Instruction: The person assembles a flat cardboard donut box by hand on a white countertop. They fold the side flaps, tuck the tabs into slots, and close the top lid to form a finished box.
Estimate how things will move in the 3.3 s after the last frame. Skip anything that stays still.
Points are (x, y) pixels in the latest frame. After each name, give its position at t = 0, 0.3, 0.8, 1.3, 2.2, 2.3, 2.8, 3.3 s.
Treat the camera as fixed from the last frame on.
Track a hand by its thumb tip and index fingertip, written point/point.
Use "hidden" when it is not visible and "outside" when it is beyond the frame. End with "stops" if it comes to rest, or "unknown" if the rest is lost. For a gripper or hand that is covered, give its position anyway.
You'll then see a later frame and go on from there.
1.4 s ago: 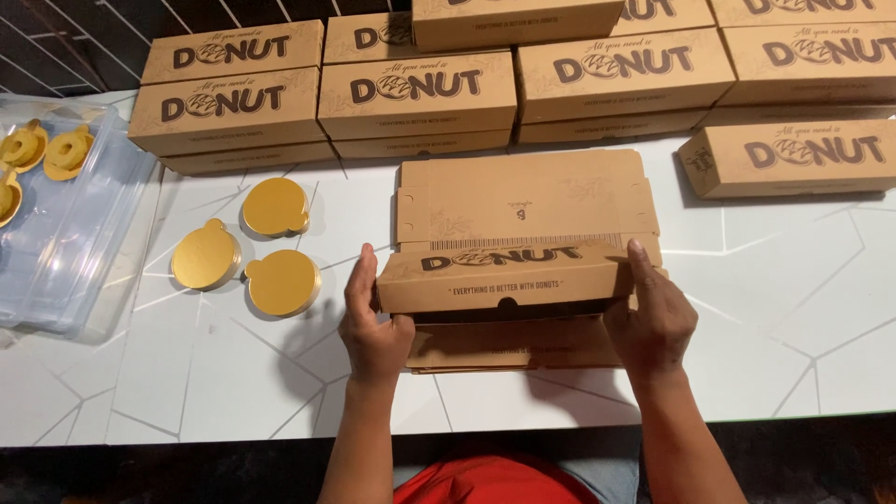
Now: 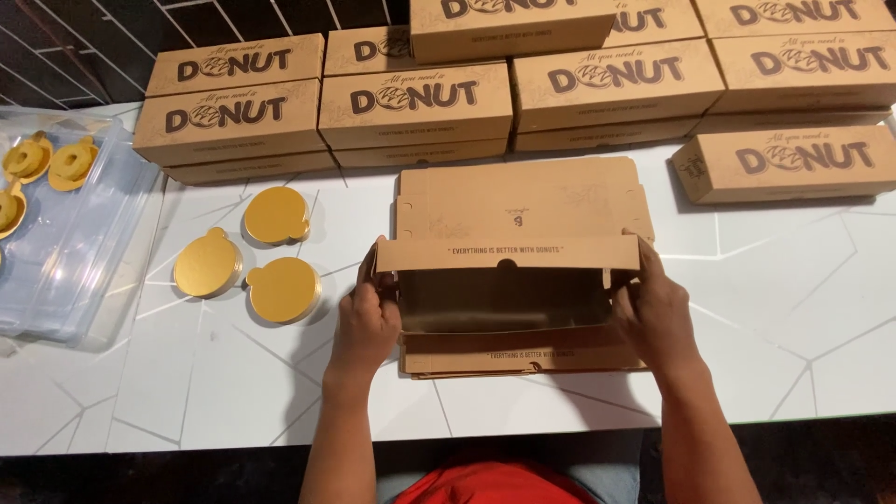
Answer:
left hand: (378, 288)/(378, 244) (379, 331)/(407, 273) (406, 336)/(426, 294) (476, 325)/(451, 241) (475, 324)/(465, 250) (474, 325)/(464, 250) (454, 325)/(454, 257) (458, 333)/(458, 267)
right hand: (626, 284)/(631, 237) (627, 313)/(615, 250) (603, 330)/(587, 290) (578, 329)/(558, 261) (529, 322)/(534, 252) (502, 322)/(507, 254) (570, 315)/(576, 258) (576, 304)/(620, 257)

